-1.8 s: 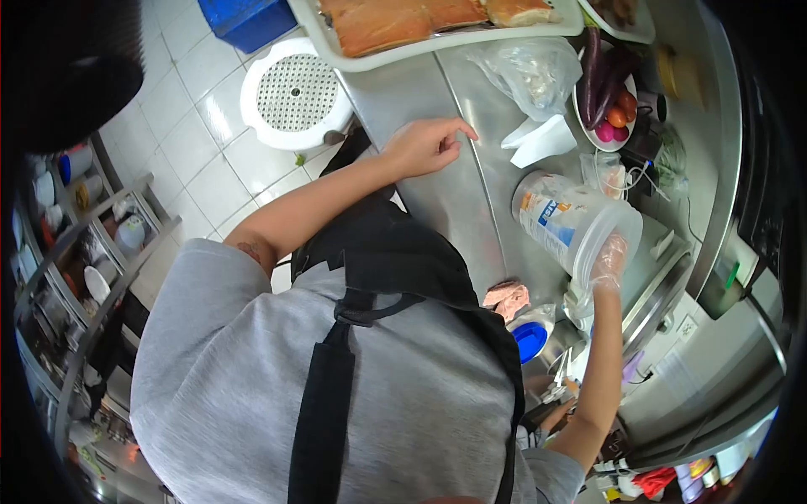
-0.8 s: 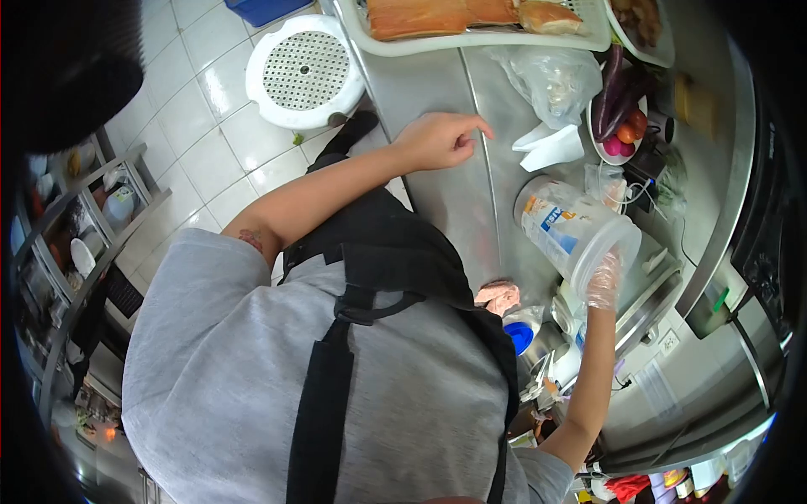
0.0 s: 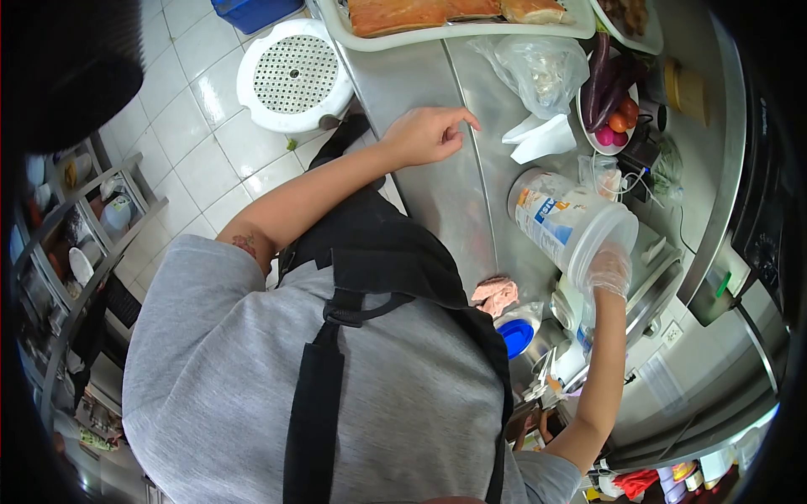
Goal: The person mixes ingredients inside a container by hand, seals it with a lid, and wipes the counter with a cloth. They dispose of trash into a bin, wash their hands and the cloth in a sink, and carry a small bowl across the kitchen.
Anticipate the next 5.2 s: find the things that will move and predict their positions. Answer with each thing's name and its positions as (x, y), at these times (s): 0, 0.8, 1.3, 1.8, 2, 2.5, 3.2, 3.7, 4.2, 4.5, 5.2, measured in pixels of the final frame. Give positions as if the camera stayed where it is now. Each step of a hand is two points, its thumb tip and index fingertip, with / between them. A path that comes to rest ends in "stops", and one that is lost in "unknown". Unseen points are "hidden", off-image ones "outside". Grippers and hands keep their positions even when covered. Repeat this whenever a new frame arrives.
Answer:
right hand: (590, 250)/(597, 239) (589, 235)/(593, 227) (599, 234)/(601, 230) (600, 233)/(599, 229) (609, 226)/(616, 215) (610, 221)/(615, 211) (604, 232)/(607, 224) (605, 225)/(607, 218) (600, 254)/(597, 251) (607, 233)/(604, 230) (603, 229)/(602, 225)

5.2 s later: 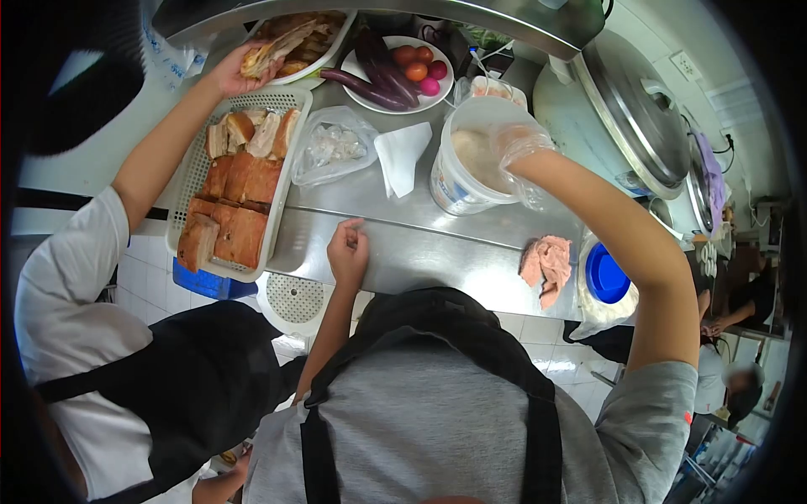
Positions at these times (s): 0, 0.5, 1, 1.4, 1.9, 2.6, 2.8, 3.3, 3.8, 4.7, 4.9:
metal spoon: hidden (481, 161) (471, 136) (468, 138) hidden hidden hidden (468, 140) (479, 144) (486, 136) hidden
right hand: (488, 135)/(489, 132) (508, 144)/(510, 144) (492, 133)/(500, 126) (488, 120)/(491, 116) (510, 134)/(510, 126) (491, 142)/(501, 129) (488, 150)/(493, 138) (497, 119)/(501, 117) (493, 122)/(502, 116) (502, 114)/(508, 107) (515, 141)/(519, 135)

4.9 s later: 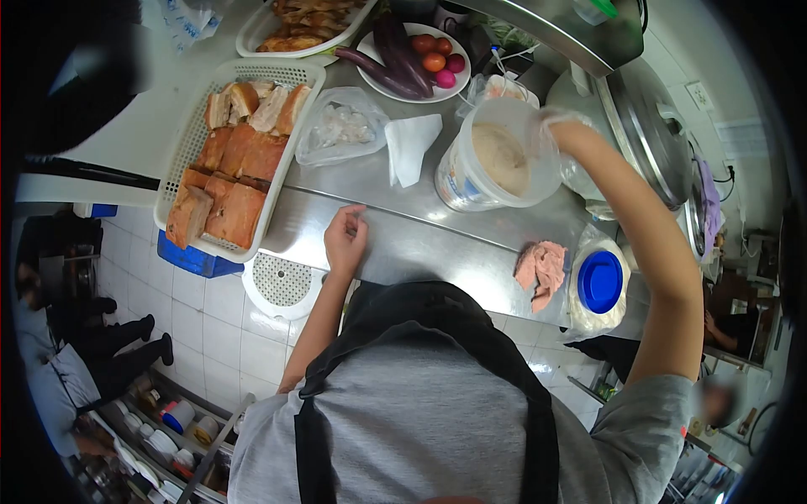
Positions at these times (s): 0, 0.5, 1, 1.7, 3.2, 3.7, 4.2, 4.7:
white paper towel: (411, 145) (418, 135) (418, 125) (383, 177) (344, 188) stops
left hand: (361, 221)/(361, 209) (418, 161)/(423, 144) (417, 159)/(426, 133) (393, 192)/(394, 173) (353, 214)/(363, 185) stops
right hand: (530, 145)/(534, 140) (487, 137)/(492, 118) (506, 175)/(508, 155) (490, 148)/(494, 123) (496, 113)/(493, 112) (495, 116)/(501, 118) (492, 122)/(498, 119) (496, 114)/(500, 107)

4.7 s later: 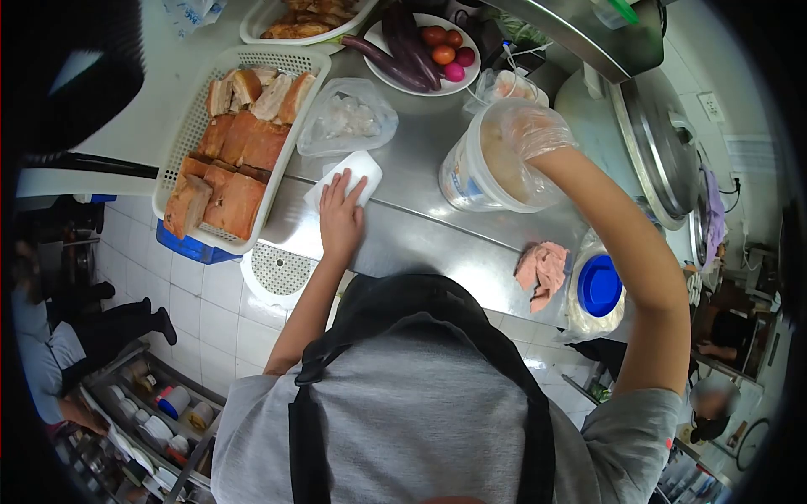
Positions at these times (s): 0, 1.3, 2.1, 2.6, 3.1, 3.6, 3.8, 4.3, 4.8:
left hand: (353, 207)/(365, 179) (365, 185)/(374, 157) (180, 490)/(154, 499) outside (224, 478)/outside outside unknown
right hand: (505, 112)/(510, 105) (504, 125)/(505, 113) (503, 141)/(505, 132) (494, 152)/(497, 148) (504, 121)/(508, 118) (491, 126)/(503, 113) (496, 114)/(505, 104) (493, 116)/(502, 99) (499, 108)/(501, 97)

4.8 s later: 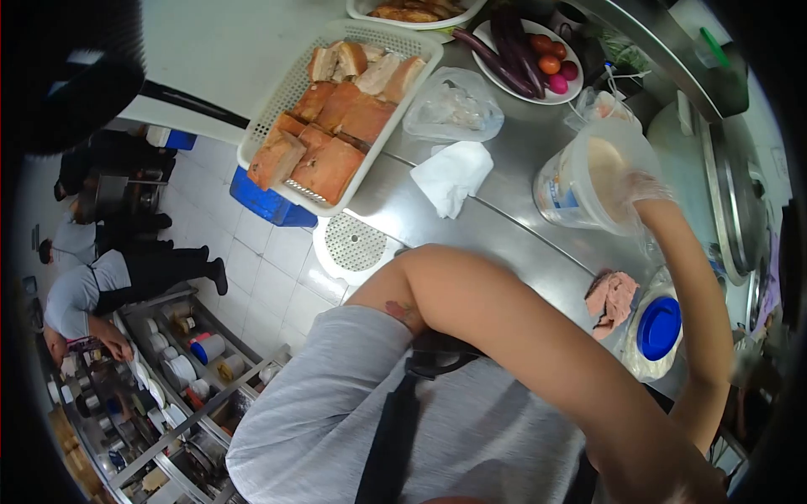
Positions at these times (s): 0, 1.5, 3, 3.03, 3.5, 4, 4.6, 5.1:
right hand: (603, 126)/(605, 116) (610, 178)/(612, 167) (612, 182)/(609, 176) (609, 185)/(606, 178) (610, 181)/(608, 173) (612, 190)/(611, 184) (610, 166)/(611, 163) (597, 137)/(605, 133)

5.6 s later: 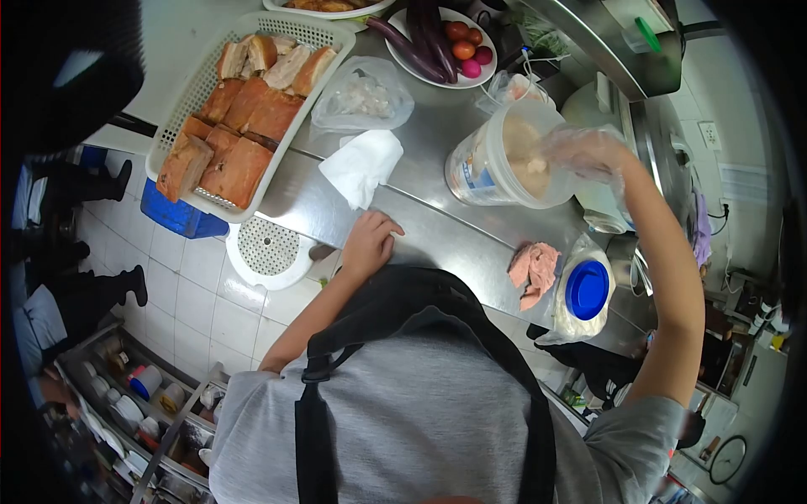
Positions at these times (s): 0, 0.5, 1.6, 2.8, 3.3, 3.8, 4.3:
metal spoon: (538, 161) (531, 138) (513, 143) hidden hidden hidden hidden
right hand: (562, 168)/(552, 162) (552, 141)/(551, 137) (519, 132)/(519, 119) (508, 111)/(514, 101) (517, 112)/(521, 100) (513, 121)/(520, 105) (509, 116)/(520, 100)

